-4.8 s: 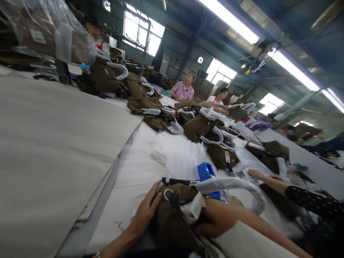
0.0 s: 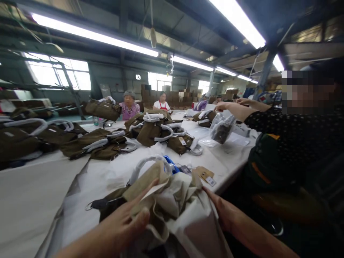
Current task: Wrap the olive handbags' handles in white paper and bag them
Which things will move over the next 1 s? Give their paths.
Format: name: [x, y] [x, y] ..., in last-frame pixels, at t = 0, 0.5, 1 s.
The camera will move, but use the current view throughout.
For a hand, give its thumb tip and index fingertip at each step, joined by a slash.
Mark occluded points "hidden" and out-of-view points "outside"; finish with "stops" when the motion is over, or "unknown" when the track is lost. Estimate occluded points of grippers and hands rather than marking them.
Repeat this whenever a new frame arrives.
crumpled off-white paper: [180, 211] [179, 200] [180, 198]
left hand: [159, 235]/[147, 191] [180, 211]/[176, 177] [177, 231]/[168, 175]
right hand: [217, 196]/[200, 188] [193, 178]/[173, 161] [191, 192]/[183, 175]

